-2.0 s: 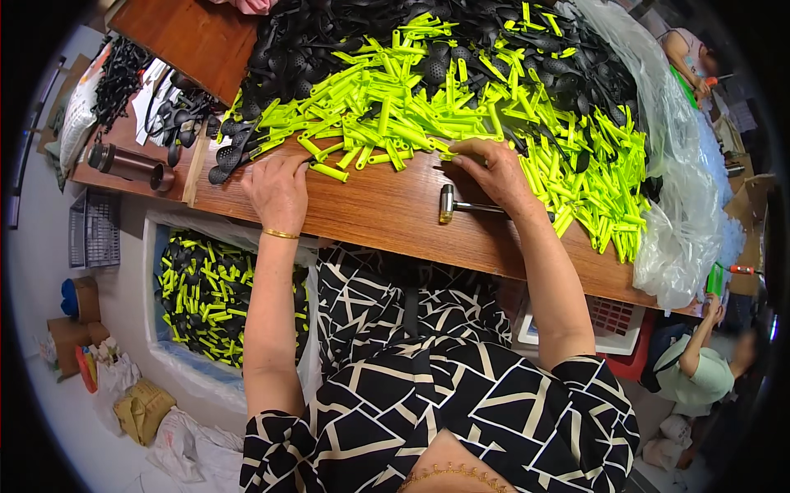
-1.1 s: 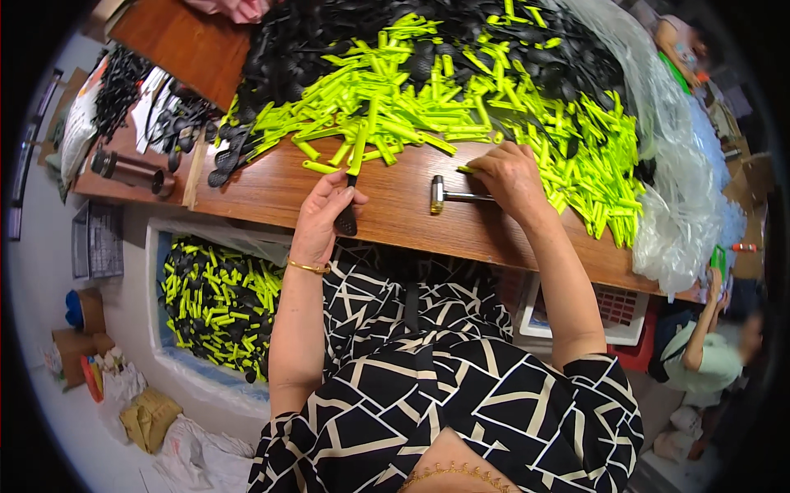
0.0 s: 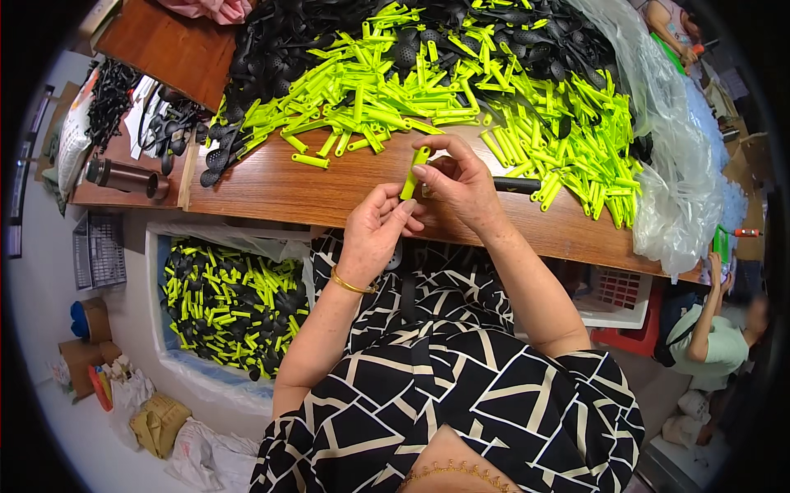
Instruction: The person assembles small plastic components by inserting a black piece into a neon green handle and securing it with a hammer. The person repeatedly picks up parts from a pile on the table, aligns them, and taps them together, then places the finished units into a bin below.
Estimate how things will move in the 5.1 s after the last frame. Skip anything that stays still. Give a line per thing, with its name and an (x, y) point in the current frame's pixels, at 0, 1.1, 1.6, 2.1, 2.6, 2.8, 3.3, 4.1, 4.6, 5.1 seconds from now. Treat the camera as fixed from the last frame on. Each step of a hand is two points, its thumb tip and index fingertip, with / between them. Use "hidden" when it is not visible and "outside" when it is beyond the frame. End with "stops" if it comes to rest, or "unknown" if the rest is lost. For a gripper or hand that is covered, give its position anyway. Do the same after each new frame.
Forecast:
small hammer with black grip: (496, 184) (496, 184) (496, 184) (411, 202) (430, 194) (454, 192) (442, 194) stops
black slotted spoon with green handle: (401, 216) (390, 220) (369, 253) (369, 239) (352, 240) (280, 267) hidden hidden hidden hidden
neon green handle half: (415, 174) (400, 191) (370, 224) (367, 205) (352, 211) (271, 252) hidden hidden hidden hidden
black slotted spoon with green handle half: hidden hidden hidden hidden hidden hidden hidden (256, 170) (270, 161) (397, 228)
neon green handle half: hidden hidden hidden hidden hidden hidden hidden (507, 178) (498, 173) (408, 183)
left hand: (410, 203)/(413, 191) (398, 214)/(398, 209) (371, 248)/(376, 245) (375, 236)/(387, 243) (357, 239)/(358, 232) (286, 269)/(280, 260) (241, 236)/(229, 224) (278, 162)/(259, 141) (281, 159)/(274, 155) (405, 216)/(411, 196)
right hand: (417, 172)/(417, 148) (401, 195)/(399, 166) (457, 198)/(461, 164) (447, 205)/(425, 191) (449, 199)/(434, 186) (501, 174)/(502, 166) (528, 124)/(537, 122) (507, 182)/(515, 161) (493, 177)/(510, 154) (408, 187)/(408, 152)

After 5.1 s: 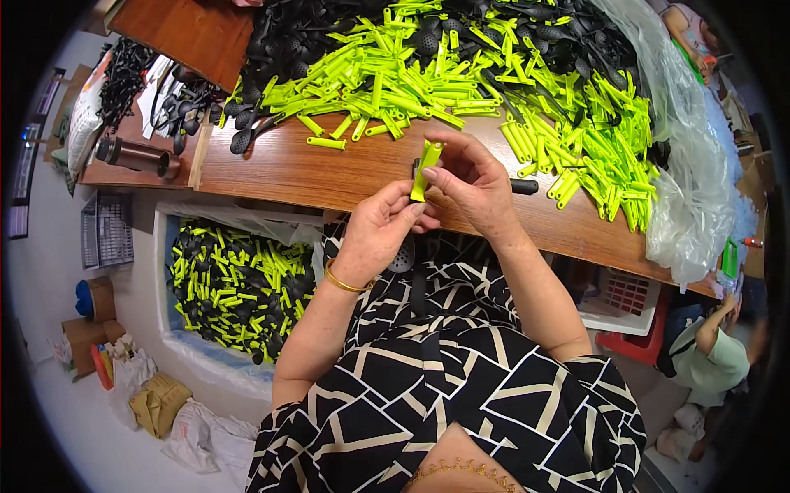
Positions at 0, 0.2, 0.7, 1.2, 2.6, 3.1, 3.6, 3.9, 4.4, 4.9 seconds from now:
black slotted spoon with green handle half: (411, 216) (413, 212) (401, 199) (322, 150) hidden hidden hidden hidden hidden hidden
neon green handle half: (426, 170) (426, 172) (471, 166) (502, 159) (539, 134) (507, 176) (478, 234) (468, 238) (466, 250) (459, 249)
black slotted spoon head: hidden hidden hidden hidden (518, 130) (489, 176) (460, 245) (448, 249) (444, 265) (437, 260)
left hand: (421, 203)/(427, 184) (425, 206)/(429, 189) (405, 199)/(413, 191) (314, 159)/(316, 149) (514, 133)/(518, 126) (496, 180)/(497, 172) (469, 249)/(475, 251) (451, 253)/(449, 249) (449, 265)/(449, 273) (446, 266)/(438, 267)
right hand: (425, 174)/(427, 138) (431, 170)/(433, 135) (477, 164)/(482, 143) (506, 153)/(516, 142) (548, 141)/(549, 131) (519, 179)/(519, 166) (482, 238)/(483, 227) (466, 248)/(469, 236) (461, 264)/(463, 249) (453, 258)/(455, 248)

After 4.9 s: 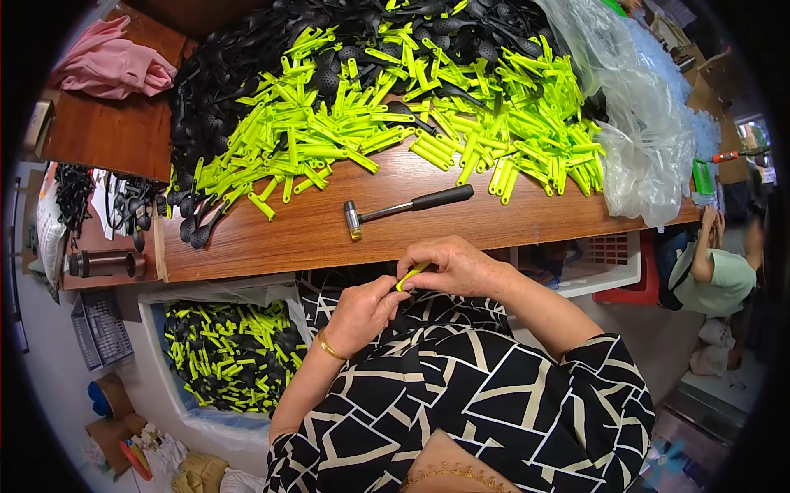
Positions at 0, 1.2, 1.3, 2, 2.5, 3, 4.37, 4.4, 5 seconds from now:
neon green handle half: (411, 275) (368, 263) (364, 244) (371, 252) (358, 254) (283, 233) (344, 191) (343, 191) (334, 239)
black slotted spoon head: (395, 291) (371, 291) (368, 292) (373, 293) (364, 296) (299, 274) (347, 260) (346, 261) (332, 269)
neon green handle half: hidden hidden hidden hidden hidden (418, 61) (344, 200) (343, 202) (336, 234)
left hand: (405, 294)/(397, 296) (372, 276)/(376, 271) (368, 273)/(373, 268) (376, 288)/(382, 288) (365, 286)/(369, 278) (295, 261)/(295, 251) (347, 233)/(347, 218) (346, 233)/(347, 219) (335, 258)/(334, 252)
right hand: (407, 286)/(407, 275) (384, 271)/(374, 264) (377, 274)/(373, 262) (364, 270)/(379, 257) (366, 271)/(377, 260) (415, 73)/(416, 54) (343, 193)/(344, 173) (341, 194)/(343, 175) (326, 253)/(326, 241)

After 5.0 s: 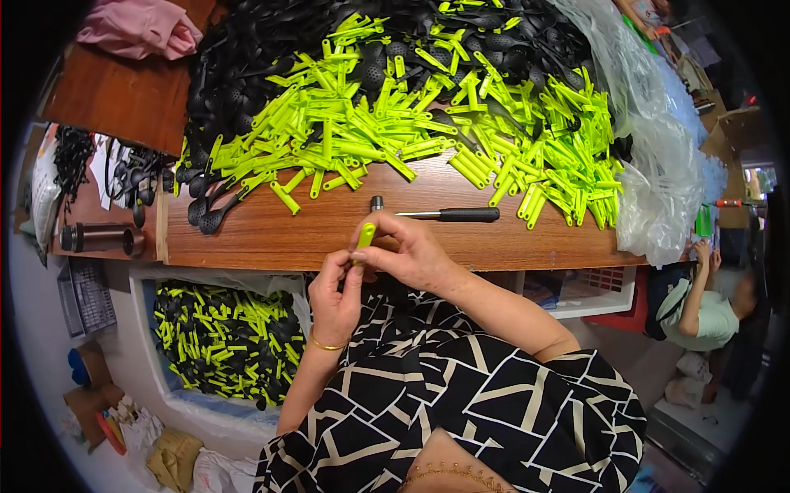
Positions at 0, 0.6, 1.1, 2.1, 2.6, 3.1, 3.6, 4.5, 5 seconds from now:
neon green handle half: hidden (458, 167) (455, 184) (508, 194) (457, 213) (442, 231) (425, 260) (399, 245) (386, 248)
black slotted spoon head: (451, 126) (451, 126) (451, 126) (490, 122) (438, 212) (423, 224) (409, 264) (400, 304) (387, 296)
left hand: (361, 264)/(359, 256) (301, 340)/(300, 339) (229, 260)/(222, 253) (479, 140)/(498, 119) (440, 217)/(447, 202) (424, 235)/(424, 223) (407, 270)/(412, 253) (401, 283)/(408, 281) (389, 283)/(392, 273)
right hand: (356, 260)/(355, 246) (462, 175)/(470, 167) (465, 184)/(465, 178) (514, 182)/(513, 169) (474, 215)/(468, 202) (461, 234)/(452, 223) (447, 258)/(435, 250) (401, 276)/(406, 262) (423, 235)/(427, 223)

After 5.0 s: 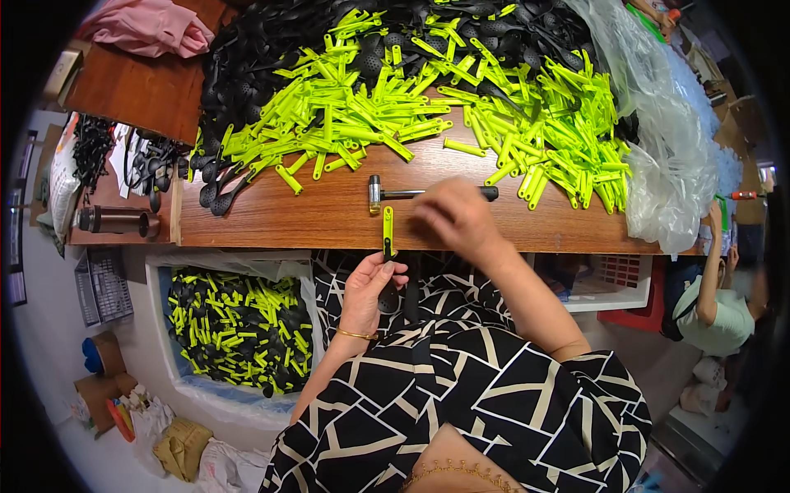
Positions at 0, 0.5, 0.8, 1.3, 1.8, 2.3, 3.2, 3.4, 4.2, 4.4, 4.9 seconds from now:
neon green handle half: (388, 229) (375, 226) (374, 221) (378, 220) (390, 211) (410, 213) (404, 238) (400, 240) (318, 258) (290, 287) hidden
black slotted spoon head: (388, 277) (378, 275) (384, 279) (384, 273) (391, 268) (397, 256) (392, 260) (389, 262) (325, 292) (296, 316) hidden
neon green handle half: (464, 148) (405, 140) (404, 159) (411, 173) stops
neon green handle half: hidden hidden hidden hidden (437, 156) (405, 235) (407, 241) (402, 242) (319, 257) (290, 286) hidden
left hand: (389, 264)/(394, 255) (378, 259)/(386, 247) (382, 252)/(385, 245) (384, 250)/(386, 236) (394, 245)/(391, 226) (405, 247)/(407, 230) (407, 250)/(408, 240) (403, 250)/(403, 243) (327, 279)/(328, 268) (299, 300)/(300, 299) (314, 307)/(309, 305)
right hand: (421, 214)/(425, 202) (403, 146)/(413, 141) (421, 162)/(422, 157) (436, 137)/(432, 122) (453, 163)/(449, 152) (421, 234)/(415, 224) (423, 243)/(415, 229) (420, 242)/(409, 224) (413, 215)/(408, 196) (453, 138)/(447, 126) (431, 162)/(423, 151)

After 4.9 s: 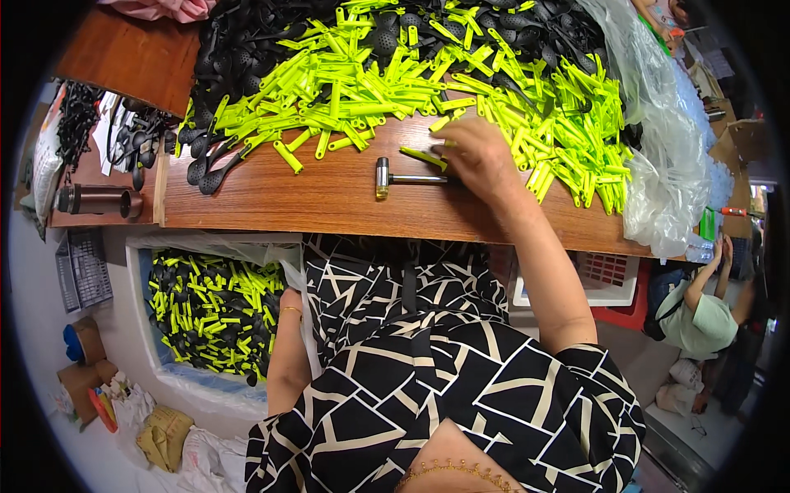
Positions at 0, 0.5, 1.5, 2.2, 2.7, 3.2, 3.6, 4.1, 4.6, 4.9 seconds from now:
neon green handle half: (423, 157) (422, 159) (484, 170) (514, 162) (505, 151) (499, 180) (497, 179) (499, 176) (490, 177) (479, 181)
black slotted spoon head: hidden hidden hidden (464, 68) (492, 114) (507, 134) (472, 185) (455, 183) (454, 178) (454, 186)
left hand: (300, 289)/(295, 286) (273, 244)/(271, 237) (433, 120)/(439, 108) (459, 79)/(458, 67) (487, 162)/(488, 143) (473, 190)/(485, 147) (447, 192)/(486, 159) (460, 190)/(465, 170) (447, 188)/(457, 166) (443, 199)/(454, 179)
right hand: (444, 148)/(437, 136) (433, 168)/(436, 158) (481, 173)/(489, 170) (501, 170)/(504, 152) (498, 154)/(496, 149) (494, 180)/(486, 171) (490, 184)/(481, 170) (500, 179)/(498, 167) (491, 183)/(489, 170) (478, 186)/(475, 169)

